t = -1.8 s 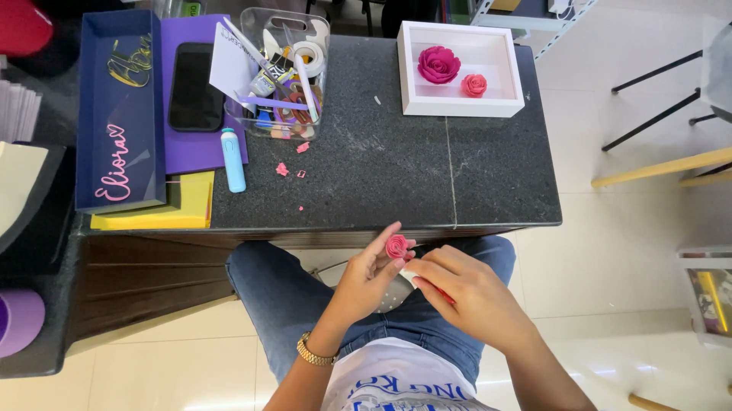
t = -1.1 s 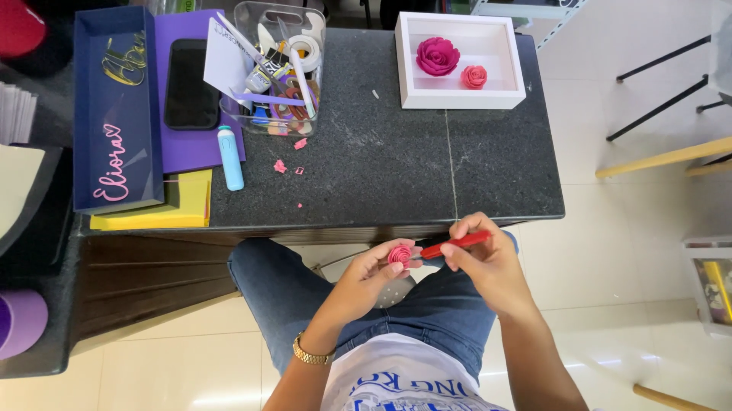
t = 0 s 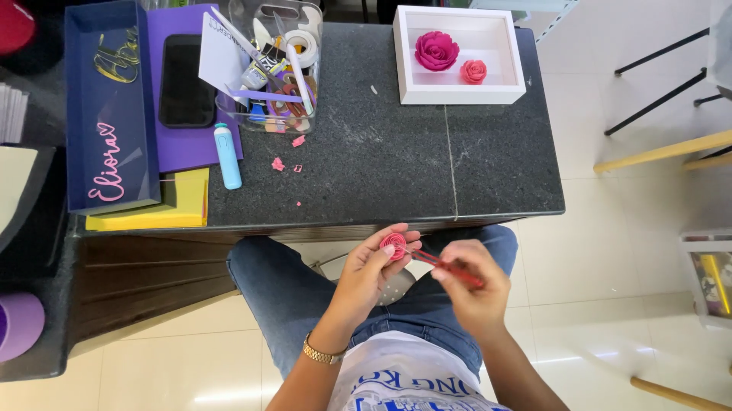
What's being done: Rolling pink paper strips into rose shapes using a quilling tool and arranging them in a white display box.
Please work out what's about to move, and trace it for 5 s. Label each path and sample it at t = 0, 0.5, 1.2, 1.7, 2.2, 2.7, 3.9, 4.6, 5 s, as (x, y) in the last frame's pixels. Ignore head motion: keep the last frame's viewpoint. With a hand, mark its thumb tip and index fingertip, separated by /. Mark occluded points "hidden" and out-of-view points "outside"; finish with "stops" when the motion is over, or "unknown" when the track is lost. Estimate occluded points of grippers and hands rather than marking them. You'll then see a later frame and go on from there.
small pink paper rose: (393, 245) (414, 267) (396, 242) (403, 249) (397, 243) (406, 248) (399, 241) (406, 250) (377, 246)
red tweezers: (446, 268) (419, 239) (422, 268) (445, 226) (419, 276) (466, 240) (457, 258) (485, 221) (407, 166)
left hand: (394, 246)/(406, 228) (415, 267)/(427, 248) (395, 243)/(404, 223) (405, 252)/(411, 228) (399, 248)/(405, 223) (408, 252)/(413, 225) (400, 245)/(404, 219) (406, 256)/(413, 228) (378, 254)/(384, 224)
right hand: (435, 268)/(444, 261) (418, 239)/(419, 220) (417, 272)/(415, 262) (446, 233)/(456, 206) (411, 264)/(401, 267) (445, 240)/(463, 239) (433, 256)/(450, 253) (481, 223)/(510, 200) (396, 159)/(406, 138)

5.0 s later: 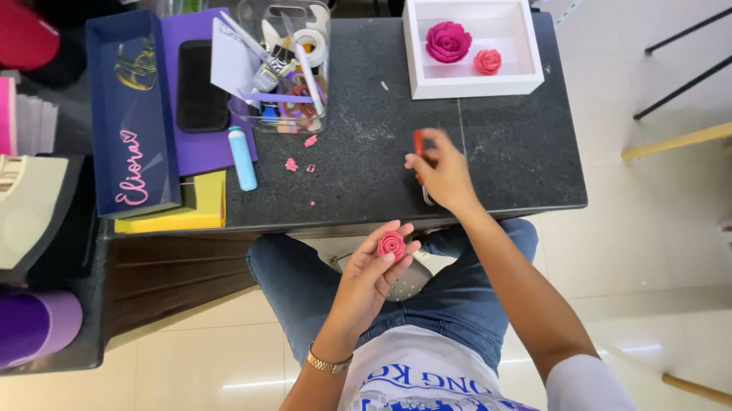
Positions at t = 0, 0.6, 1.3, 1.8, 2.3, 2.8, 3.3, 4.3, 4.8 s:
small pink paper rose: (391, 245) (387, 240) (398, 240) (397, 239) (399, 239) (400, 236) (404, 238) (416, 234) (425, 233)
red tweezers: (421, 163) (405, 160) stops
left hand: (391, 254)/(397, 223) (391, 251)/(393, 218) (386, 238)/(400, 215) (384, 239)/(397, 217) (383, 236)/(397, 216) (385, 231)/(398, 215) (390, 233)/(400, 215) (411, 231)/(410, 206) (411, 232)/(416, 216)
right hand: (410, 156)/(419, 134) (391, 236)/(385, 220) (396, 252)/(388, 235) (405, 251)/(400, 225) (404, 250)/(401, 224) (410, 244)/(411, 227) (418, 241)/(415, 221) (425, 240)/(423, 216) (430, 241)/(432, 216)

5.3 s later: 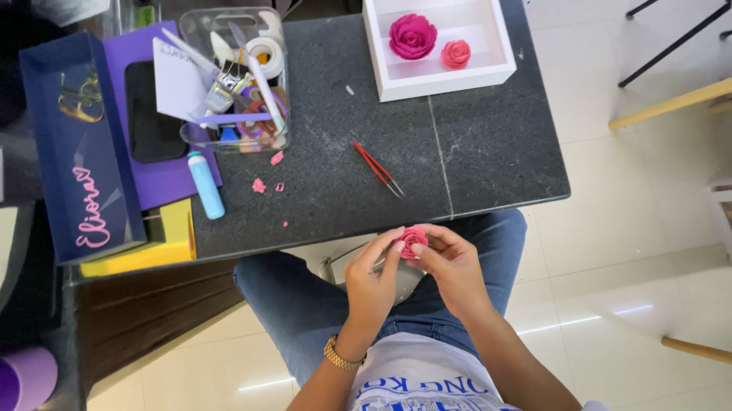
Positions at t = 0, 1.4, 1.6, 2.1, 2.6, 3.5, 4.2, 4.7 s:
small pink paper rose: (412, 242) (469, 100) (471, 100) (552, 127) (678, 276) (608, 313) (634, 305) (670, 270)
white display box: (439, 43) (468, 108) (469, 108) (536, 140) (658, 278) (598, 314) (622, 307) (653, 275)
large magenta paper rose: (412, 37) (412, 37) (412, 37) (525, 118) (671, 256) (607, 297) (628, 287) (660, 254)
small coral paper rose: (455, 54) (455, 54) (455, 54) (560, 155) (676, 303) (609, 332) (629, 324) (665, 298)
left hand: (400, 242)/(402, 227) (409, 132)/(395, 111) (411, 132)/(395, 111) (474, 141)/(465, 117) (604, 249)/(595, 218) (388, 254)/(392, 250) (376, 262)/(379, 266) unknown
right hand: (413, 247)/(414, 226) (470, 98)/(468, 84) (476, 94)/(478, 81) (620, 150)/(597, 154) (702, 328)/(681, 315) (634, 353)/(611, 347) (665, 349)/(644, 345) (711, 331)/(687, 320)

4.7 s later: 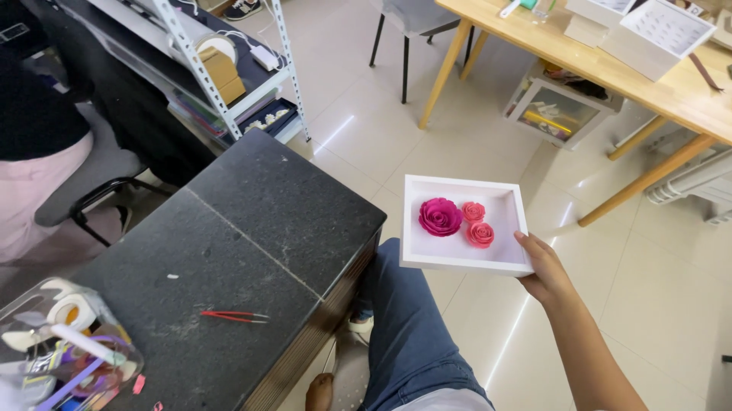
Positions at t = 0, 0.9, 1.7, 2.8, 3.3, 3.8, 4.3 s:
small pink paper rose: (472, 212) (339, 217) (311, 259) stops
white display box: (464, 225) (324, 229) (292, 262) stops
large magenta paper rose: (440, 217) (294, 223) (270, 245) (279, 236) (251, 228) (256, 305) (265, 330)
small coral paper rose: (480, 234) (338, 239) (296, 281) stops
right hand: (516, 232)/(507, 234) (360, 248)/(372, 242) (319, 315)/(331, 298) (396, 247)/(402, 233) (360, 243)/(359, 228) (298, 300)/(286, 272) (292, 324)/(281, 302)

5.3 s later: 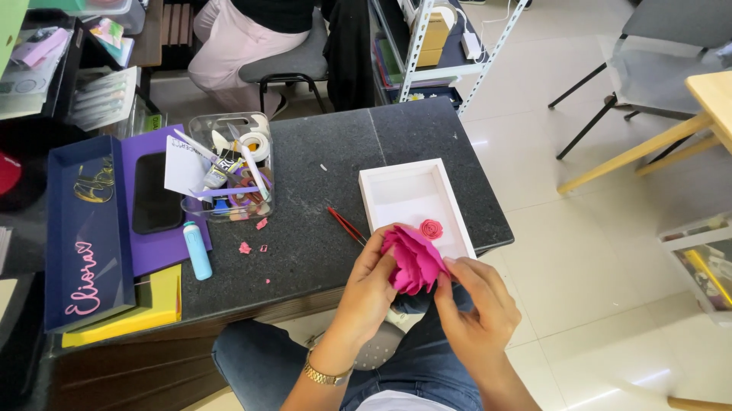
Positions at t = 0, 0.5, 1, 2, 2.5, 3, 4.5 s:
large magenta paper rose: (413, 259) (404, 264) (396, 264) (394, 282) (384, 283) (396, 279) (392, 294)
left hand: (398, 247)/(406, 228) (393, 251)/(405, 249) (391, 254)/(382, 234) (363, 263)/(408, 246) (350, 291)/(374, 249) (365, 261)/(409, 248) (397, 271)/(410, 257)
right hand: (442, 271)/(447, 261) (434, 275)/(429, 262) (406, 295)/(404, 290) (408, 321)/(421, 303) (407, 298)/(408, 289) (427, 286)/(425, 269) (415, 304)/(404, 294)

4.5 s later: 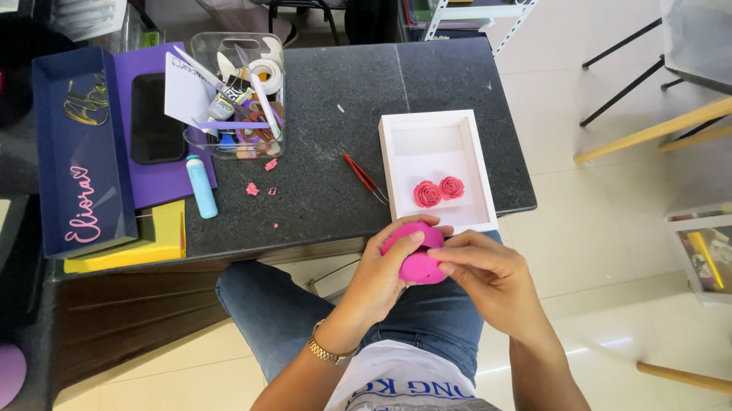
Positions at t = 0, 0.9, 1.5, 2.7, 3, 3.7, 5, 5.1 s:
large magenta paper rose: (415, 253) (416, 250) (411, 241) (426, 256) (424, 251) (419, 211) (426, 140) (426, 140)
left hand: (422, 230)/(436, 216) (434, 252)/(441, 218) (430, 244)/(428, 202) (442, 320)/(426, 234) (438, 288)/(420, 215) (433, 231)/(421, 183) (443, 154)/(440, 142) (462, 175)/(452, 145)
right hand: (440, 266)/(430, 255) (450, 258)/(443, 231) (431, 260)/(439, 230) (424, 261)/(421, 228) (420, 257)/(421, 220) (443, 237)/(448, 207) (510, 199)/(507, 194) (510, 199)/(507, 194)

